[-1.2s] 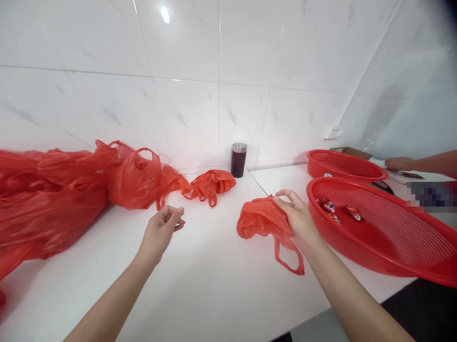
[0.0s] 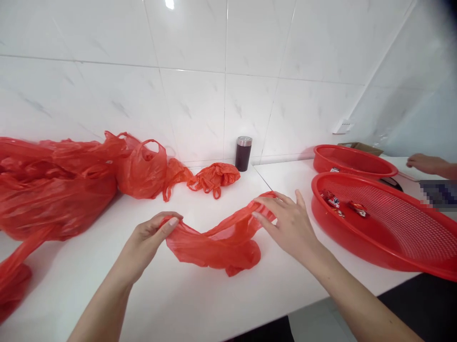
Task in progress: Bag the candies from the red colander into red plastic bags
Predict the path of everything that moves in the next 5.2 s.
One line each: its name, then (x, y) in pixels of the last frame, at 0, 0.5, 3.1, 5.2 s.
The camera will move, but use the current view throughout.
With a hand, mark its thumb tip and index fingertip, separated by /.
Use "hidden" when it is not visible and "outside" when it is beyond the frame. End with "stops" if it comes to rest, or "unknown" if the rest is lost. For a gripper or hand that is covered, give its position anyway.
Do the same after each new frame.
red plastic bag: (218, 245) (212, 258) (261, 262) hidden
handful of red and yellow candies: (332, 200) (332, 200) (283, 164) (238, 246)
red wrapped candy: (358, 209) (358, 209) (358, 209) (292, 211)
left hand: (178, 219)/(183, 223) (196, 224)/(192, 229) (191, 262)/(195, 228) unknown
right hand: (255, 213)/(253, 203) (245, 219)/(238, 215) (279, 175)/(285, 168) (296, 224)/(293, 218)

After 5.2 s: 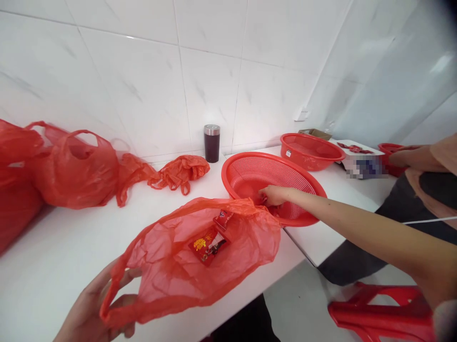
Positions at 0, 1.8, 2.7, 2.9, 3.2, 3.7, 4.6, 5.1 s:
red plastic bag: hidden (206, 256) (144, 255) (142, 267) (99, 300) (96, 257) (121, 240) (134, 201)
red wrapped candy: (262, 198) (270, 173) hidden hidden hidden hidden hidden hidden
right hand: (265, 210)/(263, 205) (268, 188)/(267, 181) (252, 184)/(251, 189) (239, 161)/(238, 167) (212, 262)/(227, 291) (186, 200)/(197, 192) (188, 186)/(186, 173) (126, 124)/(126, 118)

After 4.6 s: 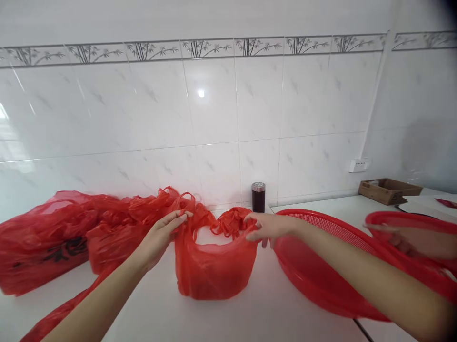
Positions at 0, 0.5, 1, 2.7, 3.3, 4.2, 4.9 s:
red plastic bag: (213, 266) (229, 219) (222, 218) (223, 249) (227, 253) (225, 254) (229, 254)
left hand: (187, 215)/(193, 214) (215, 222)/(215, 210) (220, 205)/(222, 219) (194, 272)/(200, 280) (222, 266)/(218, 257) (219, 256)/(219, 265) (223, 261)/(223, 277)
right hand: (247, 238)/(244, 227) (223, 203)/(222, 199) (226, 212)/(225, 210) (236, 222)/(236, 218) (238, 246)/(236, 249) (229, 250)/(229, 253) (231, 244)/(235, 258)

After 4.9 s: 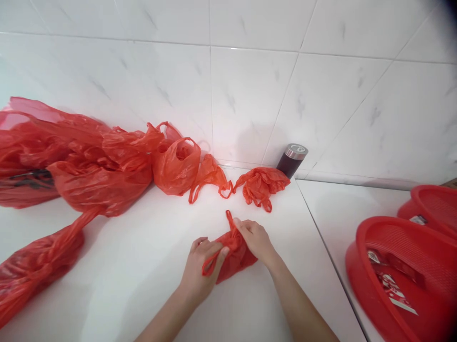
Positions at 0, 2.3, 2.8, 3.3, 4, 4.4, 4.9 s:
red plastic bag: (233, 253) hidden (65, 227) stops
red plastic bag: (256, 185) (260, 186) (234, 190) (240, 188) (224, 236) (237, 237) (253, 230)
crumpled red plastic bag: (278, 180) (279, 180) (269, 191) (309, 192) (255, 178) stops
right hand: (236, 222)/(237, 237) (260, 206)/(259, 198) (252, 197)/(248, 193) (337, 202)/(333, 196) (305, 203)/(298, 202) (247, 227)/(245, 226) (275, 215)/(267, 212)

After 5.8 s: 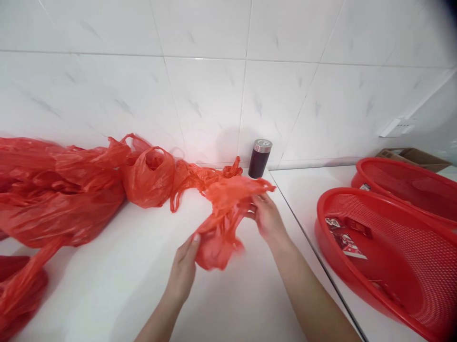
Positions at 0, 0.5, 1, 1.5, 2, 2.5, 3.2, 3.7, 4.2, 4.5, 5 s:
red plastic bag: (225, 217) (219, 221) (240, 261) (236, 264) (233, 278) (229, 278) (223, 280) (226, 272) (218, 250) (214, 250) (205, 247)
handful of red and white candies: (345, 241) (345, 241) (345, 241) (345, 241) (286, 211) (288, 234) (291, 205) (230, 238) (213, 233) stops
red wrapped candy: (358, 227) (358, 227) (358, 227) (358, 227) (358, 227) (358, 227) (358, 227) (358, 227) (312, 214) (297, 209) hidden
left hand: (200, 234)/(208, 231) (239, 258)/(221, 232) (204, 233)/(211, 236) (199, 238)/(209, 229) (201, 262)/(207, 249) (199, 259)/(205, 246) (186, 263)/(196, 248) (185, 252)/(196, 242) (206, 263)/(184, 237) (191, 258)/(176, 240) (164, 257)/(158, 261)
right hand: (252, 195)/(249, 198) (237, 208)/(243, 206) (278, 206)/(279, 205) (310, 218)/(304, 199) (275, 221)/(279, 202) (299, 268)/(280, 232) (283, 215)/(281, 208) (232, 256)/(225, 235) unknown

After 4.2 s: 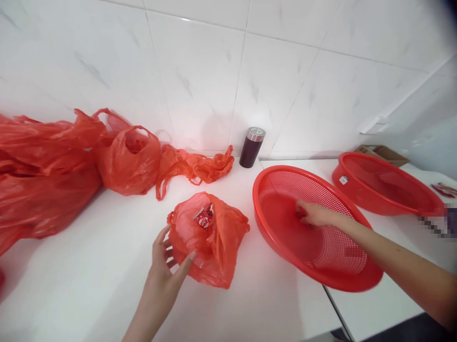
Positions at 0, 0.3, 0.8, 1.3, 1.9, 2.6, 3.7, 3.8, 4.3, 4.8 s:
red plastic bag: (208, 237) (204, 238) (195, 234) (210, 224) (180, 187) (164, 210) (147, 237) (161, 235) (204, 283) (183, 257)
red wrapped candy: (300, 200) (286, 197) hidden hidden hidden hidden hidden hidden hidden hidden
left hand: (197, 251)/(172, 226) (180, 246)/(162, 229) (149, 246)/(142, 251) (145, 243)/(143, 250) (74, 181)/(54, 150) unknown

